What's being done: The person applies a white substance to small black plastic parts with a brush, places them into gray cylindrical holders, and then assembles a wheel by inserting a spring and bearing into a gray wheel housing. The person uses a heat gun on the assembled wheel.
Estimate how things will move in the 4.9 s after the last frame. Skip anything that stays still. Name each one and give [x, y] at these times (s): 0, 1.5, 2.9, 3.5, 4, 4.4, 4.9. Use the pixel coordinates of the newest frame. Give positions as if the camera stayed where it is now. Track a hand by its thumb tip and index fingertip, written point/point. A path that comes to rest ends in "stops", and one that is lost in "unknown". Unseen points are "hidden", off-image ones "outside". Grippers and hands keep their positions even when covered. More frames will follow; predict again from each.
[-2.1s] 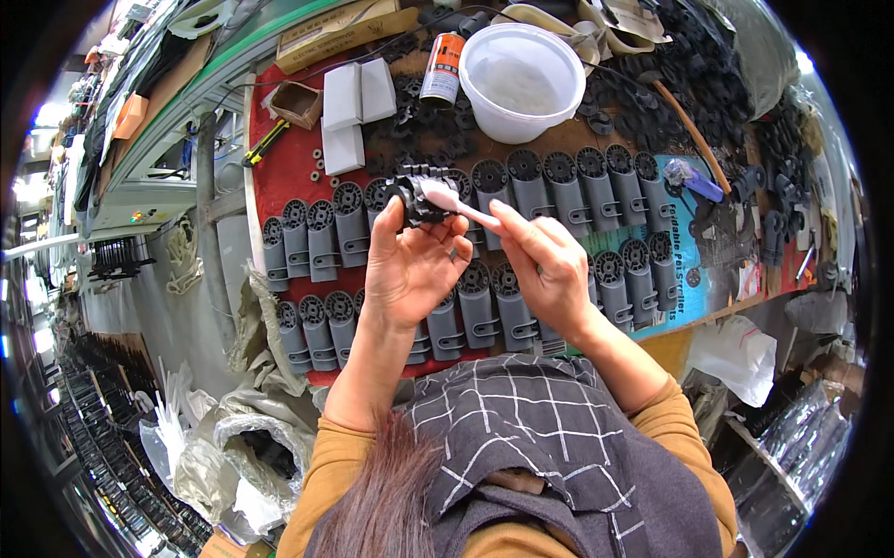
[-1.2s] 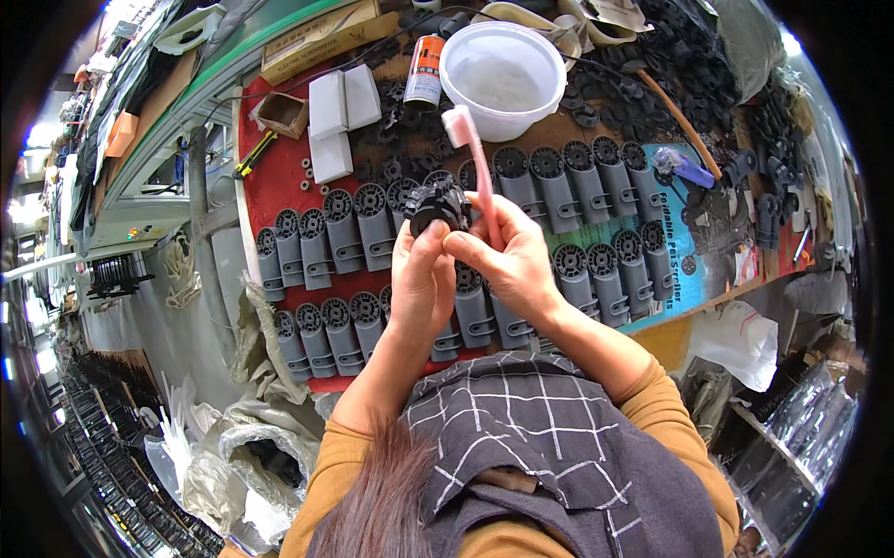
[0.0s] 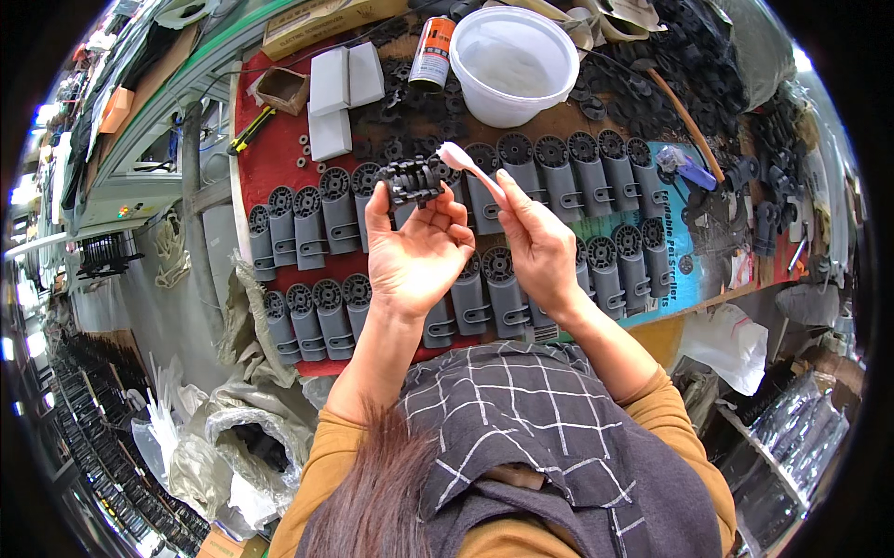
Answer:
pink toothbrush: [478, 174] [532, 81] stops
stack of black plastic gears: [413, 180] [375, 251] [356, 236] [350, 237] [345, 237] [345, 239] [334, 244]
left hand: [373, 183]/[432, 191] [374, 265]/[376, 246] [355, 248]/[357, 230] [348, 247]/[348, 234] [344, 248]/[344, 236] [344, 248]/[346, 229] [334, 251]/[333, 240]
right hand: [495, 220]/[496, 179] [462, 169]/[467, 173] [396, 173]/[397, 172] [422, 175]/[432, 170] [422, 187]/[420, 168] [379, 209]/[380, 203] [381, 188]/[389, 189]

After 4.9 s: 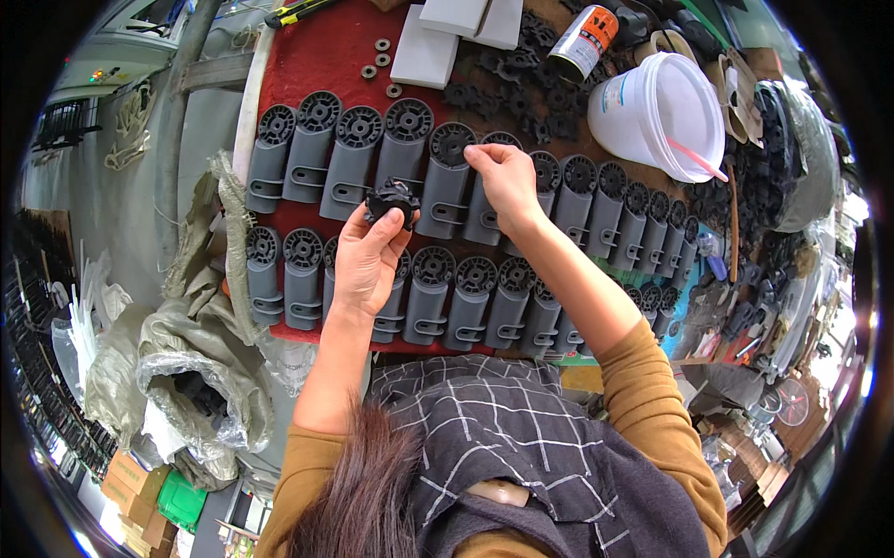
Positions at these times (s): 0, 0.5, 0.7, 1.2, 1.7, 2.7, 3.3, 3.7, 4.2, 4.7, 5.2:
stack of black plastic gears: [393, 202] [382, 210] [380, 207] [359, 200] [348, 201] [333, 196] [316, 208] [309, 210] [306, 212] [296, 211] [287, 217]
black plastic gear disc: hidden hidden hidden [394, 160] [411, 120] [403, 121] stops
black plastic gear disc: hidden hidden hidden hidden hidden hidden hidden hidden hidden [318, 134] [321, 111]
left hand: [392, 213]/[391, 195] [381, 219]/[380, 200] [377, 217]/[379, 193] [360, 209]/[354, 196] [349, 212]/[343, 200] [333, 207]/[330, 198] [316, 214]/[314, 209] [310, 216]/[309, 212] [306, 214]/[305, 210] [294, 212]/[293, 194] [285, 218]/[286, 199]
right hand: [464, 151]/[466, 153] [459, 156]/[468, 138] [443, 158]/[451, 144] [414, 157]/[417, 155] [426, 127]/[434, 113] [354, 188]/[363, 187] [361, 123]/[381, 125] [370, 136]/[378, 110] [361, 138]/[373, 116] [334, 129]/[342, 132] [337, 121]/[344, 104]

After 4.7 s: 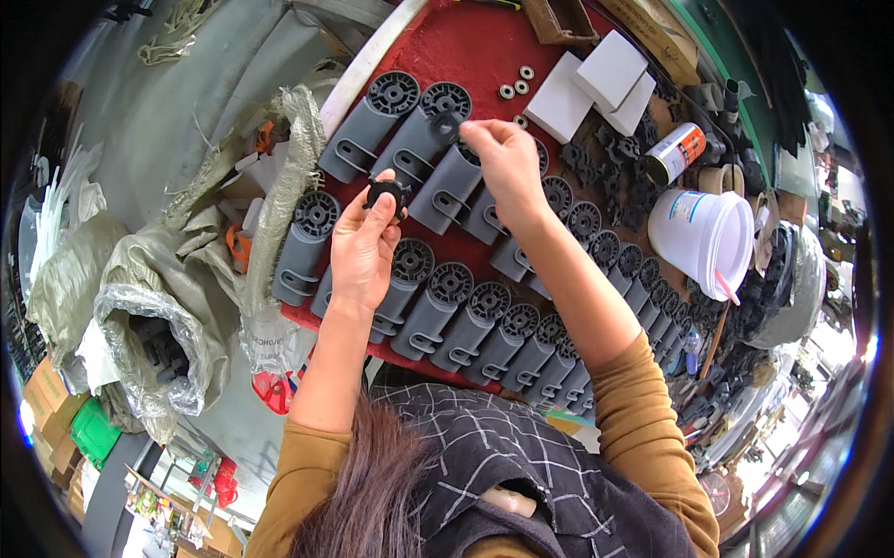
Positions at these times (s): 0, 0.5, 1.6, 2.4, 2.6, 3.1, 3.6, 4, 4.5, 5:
stack of black plastic gears: hidden hidden hidden hidden hidden [589, 145] [595, 159] [556, 164] [590, 183] [605, 260]
black plastic gear disc: [446, 127] [448, 104] hidden hidden [447, 101] stops
left hand: [388, 196]/[388, 176] [371, 197]/[374, 176] [333, 193]/[336, 171] [315, 209]/[318, 183] [339, 197]/[339, 172] [562, 158]/[586, 139] [543, 167]/[565, 148] [533, 161]/[555, 147] [568, 125]/[583, 148] [608, 199]/[617, 235]
right hand: [459, 129]/[457, 135] [451, 120]/[464, 107] [398, 120]/[407, 108] [418, 118]/[399, 98] [445, 143]/[437, 116] [596, 157]/[617, 137] [614, 171]/[624, 161] [566, 171]/[569, 158] [590, 203]/[610, 185] [582, 278]/[628, 245]

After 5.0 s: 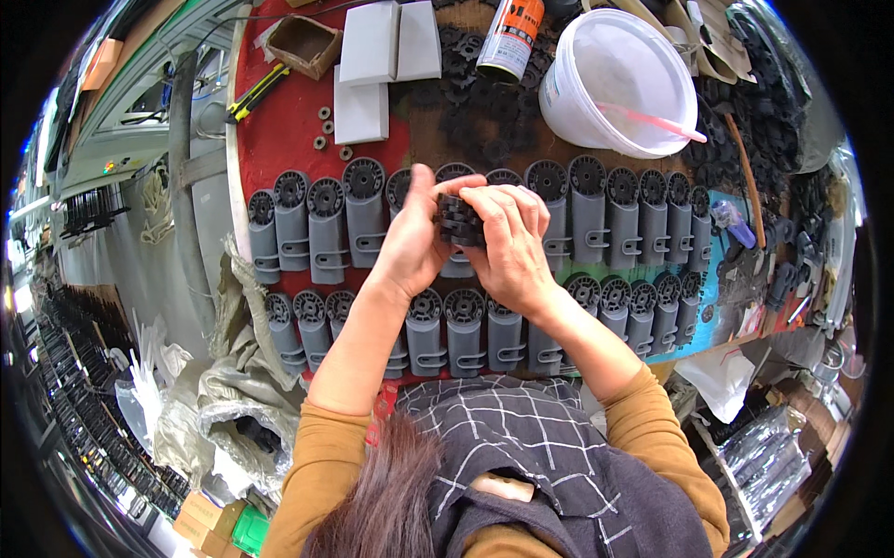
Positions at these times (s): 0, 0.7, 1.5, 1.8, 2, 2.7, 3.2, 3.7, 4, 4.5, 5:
pink toothbrush: [651, 120] [651, 120] [651, 120] [651, 120] [651, 120] [651, 120] [609, 106] [596, 98] [641, 103] [574, 275] [600, 293]
stack of black plastic gears: [460, 220] [463, 302] [434, 345] [433, 355] [433, 361] [490, 362] [462, 308] [465, 278] [477, 239] [512, 274] [522, 310]
left hand: [419, 165]/[476, 179] [431, 253]/[475, 260] [389, 305]/[452, 298] [402, 312]/[448, 309] [410, 319]/[451, 325] [477, 379]/[474, 321] [467, 330]/[454, 288] [471, 304]/[454, 259] [481, 264]/[459, 221] [514, 290]/[487, 243] [512, 326]/[497, 285]
right hand: [466, 246]/[463, 192] [481, 320]/[470, 279] [464, 349]/[445, 319] [452, 364]/[429, 334] [455, 365]/[441, 336] [506, 378]/[504, 343] [622, 110]/[629, 101] [603, 93]/[611, 93] [682, 139]/[677, 135] [619, 335]/[627, 313] [632, 356]/[648, 339]

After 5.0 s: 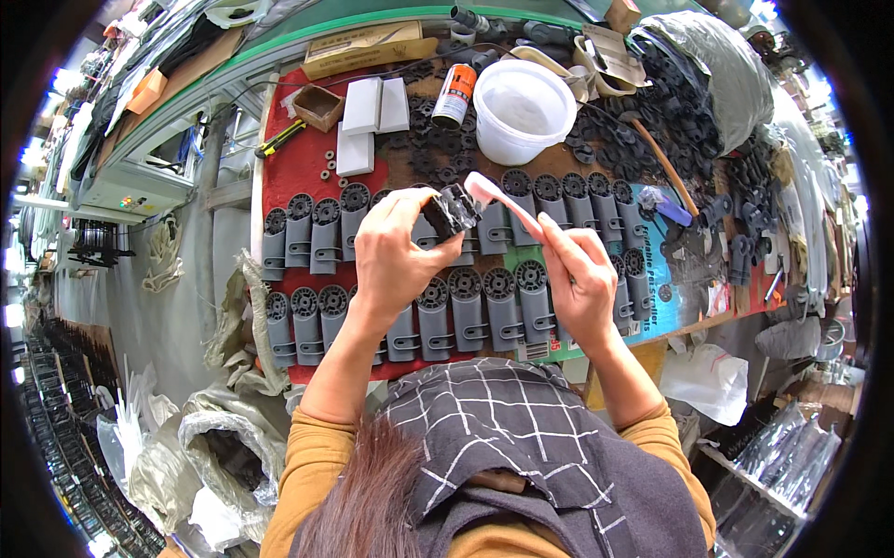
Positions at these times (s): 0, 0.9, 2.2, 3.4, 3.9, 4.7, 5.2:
pink toothbrush: [506, 202] [495, 192] [467, 190] [459, 179] [463, 187] [528, 129] [528, 129]
stack of black plastic gears: [451, 211] [431, 199] [414, 206] [412, 205] [419, 211] [335, 303] [268, 358]
left hand: [450, 232]/[432, 194] [417, 202]/[438, 192] [402, 212]/[416, 192] [393, 220]/[421, 200] [379, 208]/[422, 211] [330, 317]/[336, 293] [270, 368]/[268, 352]
right hand: [548, 247]/[546, 216] [520, 247]/[524, 212] [497, 237]/[495, 199] [470, 234]/[474, 192] [497, 221]/[498, 189] [364, 286]/[368, 279] [307, 297]/[313, 290]

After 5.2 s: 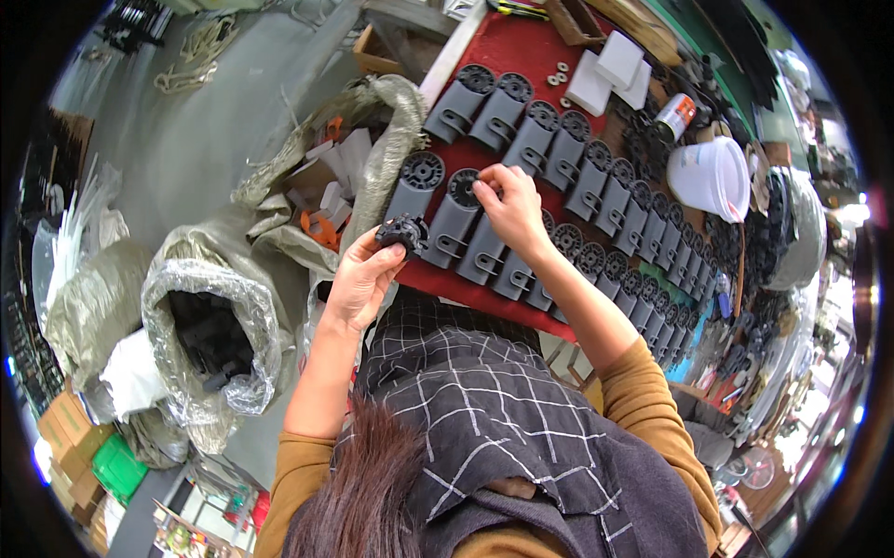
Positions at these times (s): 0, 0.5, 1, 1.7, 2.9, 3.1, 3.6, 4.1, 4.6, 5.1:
stack of black plastic gears: [402, 234] [362, 240] [367, 219] [404, 204] [445, 207] [444, 204] [450, 202] [487, 221] [474, 204] [469, 198]
left hand: [400, 249]/[402, 226] [357, 256]/[357, 238] [359, 234]/[359, 216] [396, 214]/[399, 203] [443, 215]/[448, 200] [442, 210]/[445, 199] [448, 210]/[454, 197] [487, 226]/[488, 217] [475, 206]/[473, 199] [470, 202]/[465, 195]
right hand: [476, 184]/[481, 181] [427, 177]/[442, 165] [420, 182]/[431, 167] [469, 193]/[481, 200] [506, 217]/[513, 223] [490, 214]/[502, 219] [495, 216]/[505, 201] [527, 234]/[526, 232] [524, 229]/[533, 234] [525, 237]/[537, 221]

